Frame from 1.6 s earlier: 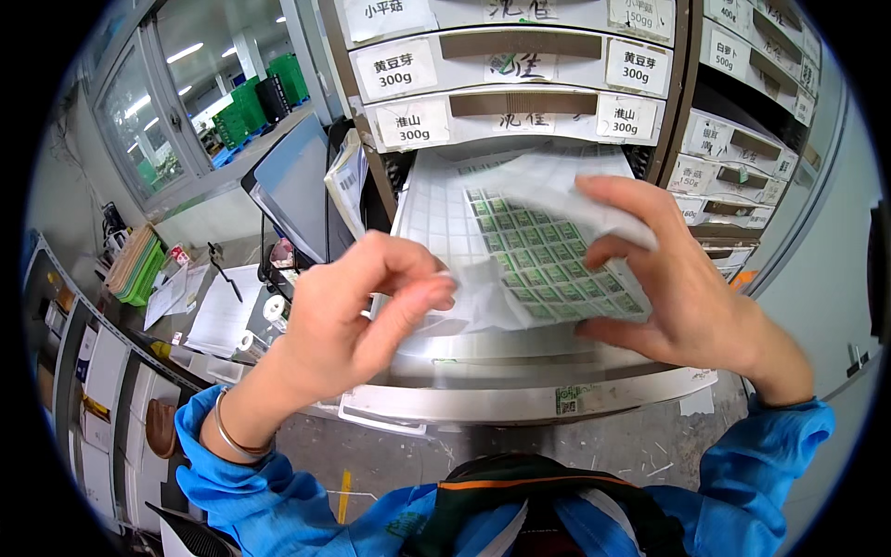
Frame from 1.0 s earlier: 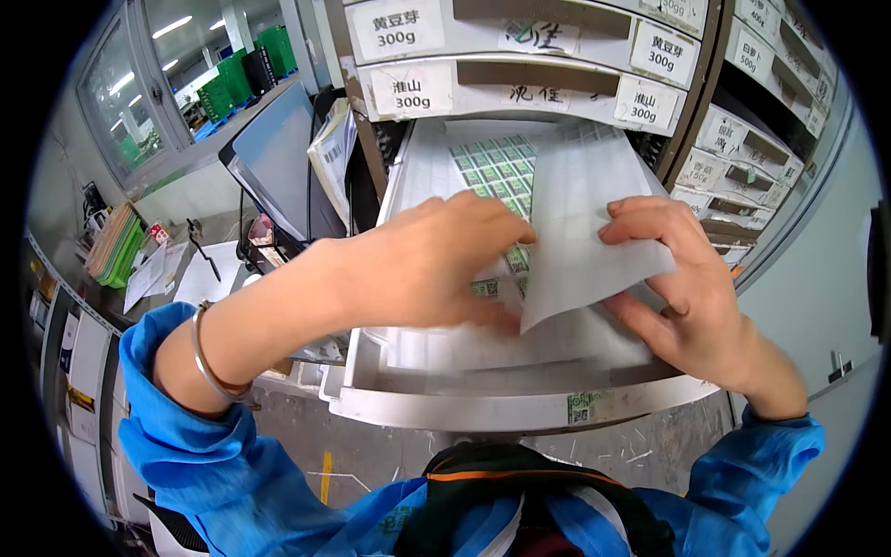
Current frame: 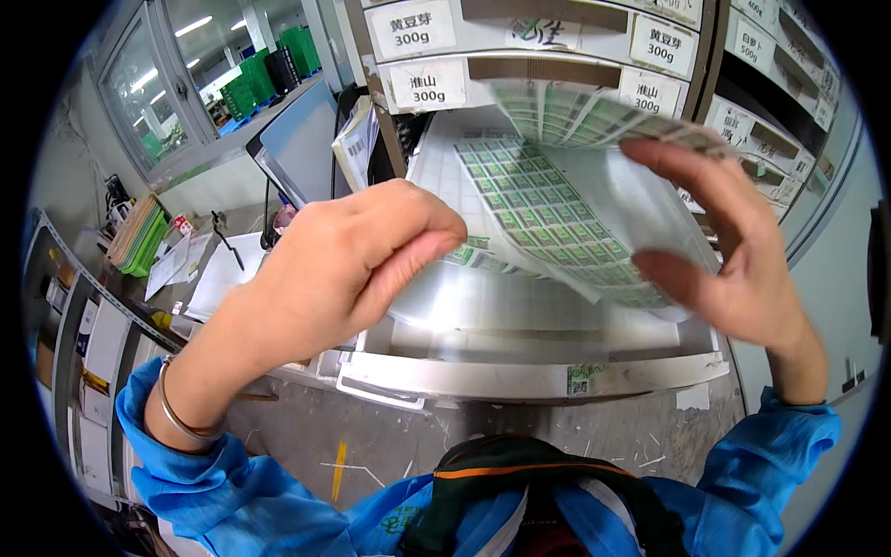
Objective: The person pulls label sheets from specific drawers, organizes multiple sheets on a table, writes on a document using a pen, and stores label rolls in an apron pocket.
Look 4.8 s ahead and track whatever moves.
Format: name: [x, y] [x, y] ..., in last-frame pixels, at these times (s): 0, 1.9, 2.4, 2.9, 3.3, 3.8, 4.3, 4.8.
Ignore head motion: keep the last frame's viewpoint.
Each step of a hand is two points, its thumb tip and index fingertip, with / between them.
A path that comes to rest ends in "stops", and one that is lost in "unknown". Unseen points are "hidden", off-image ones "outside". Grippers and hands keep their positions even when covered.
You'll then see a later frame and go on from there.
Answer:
white plastic drawer labelled 西蓝花 300g: [529, 306] [529, 306] [529, 306] [491, 244] hidden hidden hidden hidden
bunch of green label sheets with white backs: [571, 209] [201, 342] [258, 493] [206, 427] [245, 406] [249, 379] [242, 370] [226, 341]
small label roll: [253, 313] [253, 313] [253, 313] [253, 313] [253, 313] [267, 312] [280, 299] [275, 290]
medium label roll: [283, 280] [283, 280] [283, 280] [283, 280] [283, 280] [280, 272] [292, 270] [284, 262]
left hand: [434, 248]/[444, 241] [56, 357]/[48, 286] [230, 495]/[228, 482] [186, 432]/[155, 392] [229, 406]/[237, 398] [229, 388]/[235, 379] [229, 376]/[233, 366] [224, 329]/[223, 327]

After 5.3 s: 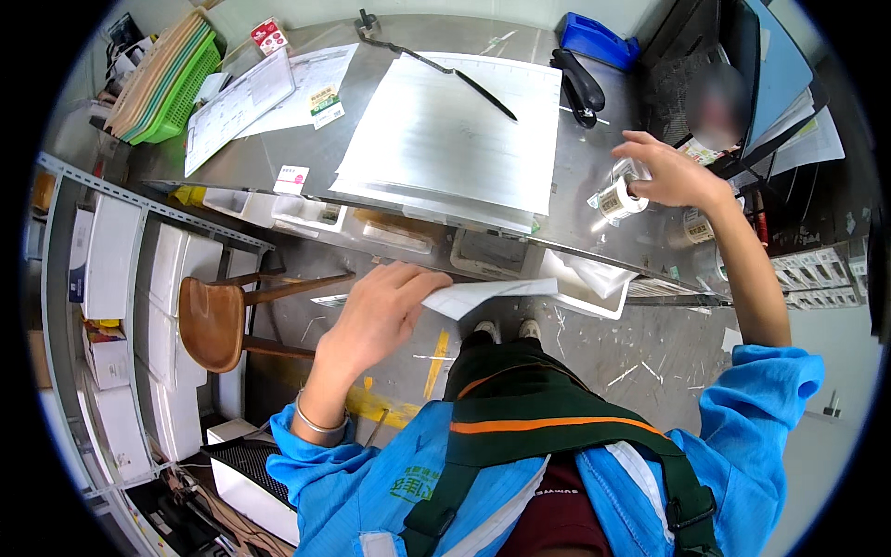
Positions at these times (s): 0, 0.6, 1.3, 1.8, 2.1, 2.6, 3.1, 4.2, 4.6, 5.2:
bunch of green label sheets with white backs: [480, 294] [495, 318] [506, 305] [558, 464] [640, 417] [648, 269] [639, 274] [623, 266] [621, 255] [650, 291]
stack of white-backed label sheets: [452, 136] [452, 136] [462, 186] [559, 379] [618, 366] [623, 238] [639, 255] [642, 216] [630, 213] [623, 263]
black tethered pen: [484, 95] [484, 95] [466, 91] [436, 82] stops
green and white label roll: [699, 223] [699, 223] [699, 223] [699, 223] [699, 223] [699, 223] [699, 223] [699, 209] [697, 214] [776, 301]
large green and white label roll: [742, 256] [742, 256] [742, 256] [742, 256] [740, 255] [726, 249] [723, 236] [727, 240] [723, 238] [738, 323]
left hand: [413, 303]/[444, 277] [428, 337]/[452, 316] [450, 288]/[452, 282] [446, 481]/[476, 447] [576, 407]/[597, 395] [613, 253]/[628, 259] [617, 255]/[633, 257] [613, 213]/[630, 213] [609, 217]/[623, 220] [573, 280]/[609, 265]
right hand: [642, 187]/[617, 157] [507, 214]/[508, 196] [520, 103]/[516, 99] [749, 277]/[762, 256] [731, 273]/[744, 244] [711, 263]/[731, 215] [702, 257]/[705, 212] [703, 245]/[699, 214] [700, 244]/[700, 218] [766, 326]/[765, 304]

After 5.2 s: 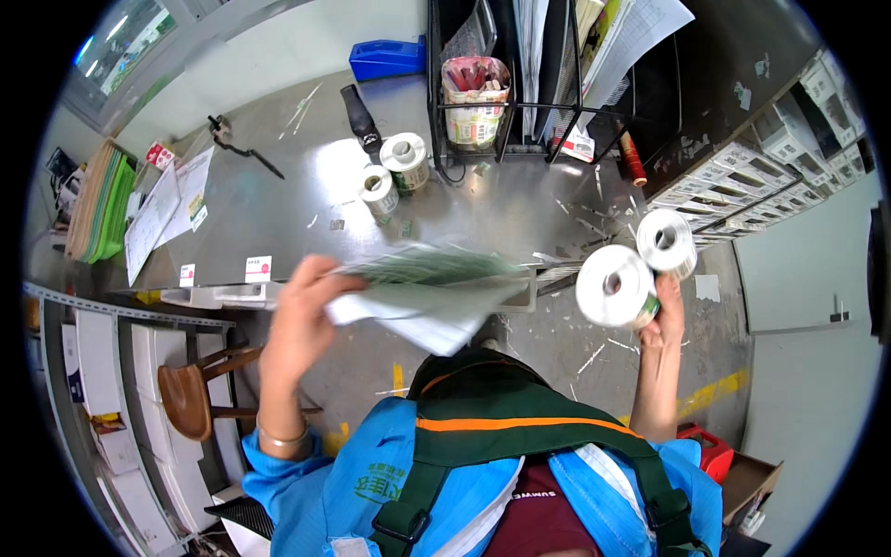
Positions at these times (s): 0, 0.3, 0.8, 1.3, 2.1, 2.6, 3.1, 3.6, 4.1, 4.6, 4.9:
bunch of green label sheets with white backs: [432, 292] [267, 301] [261, 439] [266, 556] outside outside outside outside [587, 505] [629, 449] [640, 438]
green and white label roll: [665, 242] hidden hidden hidden outside outside outside outside [534, 475] [550, 406] [570, 373]
large green and white label roll: [617, 287] [380, 471] outside outside outside outside outside outside outside [518, 546] [512, 516]
green and white label roll: hidden hidden hidden hidden hidden outside outside outside outside [729, 320] [716, 301]
left hand: [331, 306]/[355, 284] [193, 356]/[198, 362] [246, 453]/[228, 442] outside outside outside outside outside [540, 502]/[527, 478] [532, 439]/[539, 399] [563, 400]/[569, 315]
right hand: [659, 278]/[655, 251] [428, 475]/[400, 460] [413, 528]/[363, 537] [260, 523]/[259, 530] outside outside outside outside [670, 419]/[617, 419] [688, 286]/[684, 194] [656, 293]/[643, 190]

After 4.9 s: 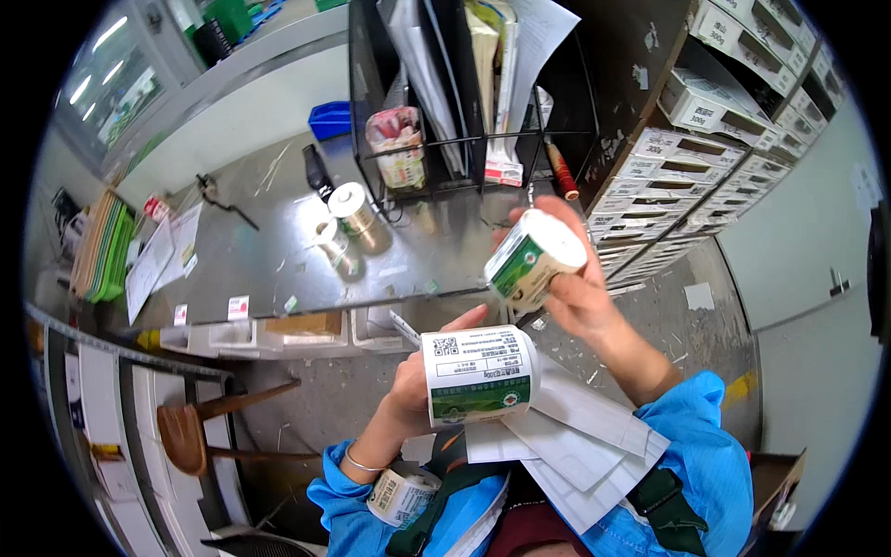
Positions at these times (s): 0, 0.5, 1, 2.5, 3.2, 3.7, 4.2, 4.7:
bunch of green label sheets with white backs: [571, 439] [561, 399] [655, 377] [659, 421] [687, 398] [690, 391] stops
green and white label roll: [477, 373] [447, 284] [544, 341] [602, 439] [628, 360] [629, 354] [624, 351] [621, 354]
large green and white label roll: [402, 497] hidden hidden [661, 518] [672, 478] [677, 450] [676, 456] [671, 457]
green and white label roll: [535, 260] [601, 224] [624, 295] [630, 385] [659, 338] [655, 332] stops
white plastic drawer with worn labels: hidden hidden [762, 188] [733, 192] [759, 237] stops
left hand: [474, 399]/[482, 323] [508, 322]/[500, 264] [588, 366]/[545, 324] [632, 429]/[590, 403] [646, 381]/[612, 349] [647, 377]/[613, 347] [644, 381]/[611, 350] [641, 383]/[609, 351]
right hand: [551, 286]/[537, 195] [533, 287]/[537, 204] [684, 228]/[674, 215] [732, 201]/[728, 192] [783, 283]/[778, 290] [767, 253]/[759, 239] [770, 240]/[771, 240] [779, 231]/[775, 226]

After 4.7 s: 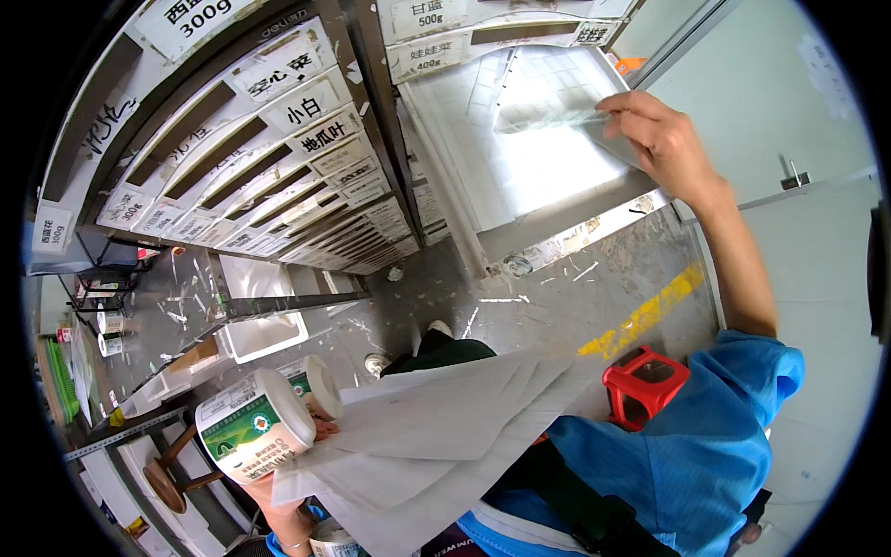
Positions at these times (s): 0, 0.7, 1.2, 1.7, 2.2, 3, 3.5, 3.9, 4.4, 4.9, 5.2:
large green and white label roll: [334, 543] hidden hidden hidden [341, 555] [343, 555] outside outside outside [333, 553] outside
green and white label roll: [310, 389] [304, 399] [304, 399] [316, 398] [315, 407] [309, 408] [313, 409] [311, 413] [309, 410] [314, 402] hidden
green label sheets with white backs: [554, 111] [542, 103] [554, 124] [538, 129] [528, 126] [551, 113] [552, 117] [556, 125] [563, 141] [615, 255] [742, 151]
left hand: [290, 458]/[244, 424] [296, 467]/[249, 434] [293, 456]/[249, 428] [304, 457]/[271, 431] [302, 463]/[270, 438] [302, 464]/[265, 436] [303, 465]/[271, 440] [303, 464]/[275, 443] [303, 462]/[274, 440] [292, 459]/[261, 426] [299, 456]/[266, 425]
right hand: [626, 127]/[608, 119] [596, 184]/[561, 111] [627, 388]/[599, 365] [561, 181]/[575, 186] [578, 181]/[562, 150] [560, 195]/[551, 150] [576, 183]/[562, 165] [583, 175]/[584, 163] [630, 197]/[620, 168] [720, 352]/[739, 333] unknown

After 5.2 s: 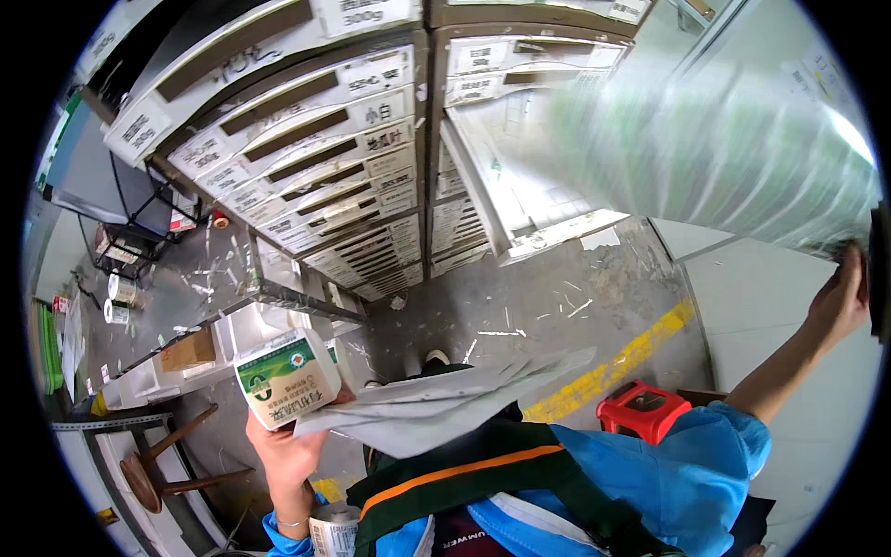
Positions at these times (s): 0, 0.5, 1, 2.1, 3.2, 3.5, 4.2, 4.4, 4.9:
bunch of green label sheets with white backs: [439, 404] [301, 403] [143, 443] [113, 312] [112, 323] stops
green and white label roll: [287, 379] [184, 454] [131, 516] [98, 347] hidden hidden [75, 369] stops
large green and white label roll: [336, 532] outside outside [125, 453] [112, 450] [118, 411] [148, 319] [142, 318] [137, 318]
green and white label roll: hidden hidden hidden [93, 340] [76, 353] stops
green label sheets with white backs: [696, 153] outside [84, 224] [98, 198] [105, 273] stops
left hand: [320, 414]/[294, 378] [216, 470]/[184, 452] [132, 500]/[125, 505] [104, 365]/[98, 353] [82, 366]/[76, 356] [81, 360]/[73, 349] [93, 359]/[85, 341] [97, 363]/[93, 345] [93, 300]/[82, 292]
right hand: [854, 253]/[861, 243] [747, 320]/[779, 275] [69, 256]/[72, 231] [72, 271]/[73, 261] [77, 418]/[87, 415] [78, 386]/[87, 384] [108, 332]/[100, 307] [105, 338]/[92, 312] [158, 358]/[162, 351]

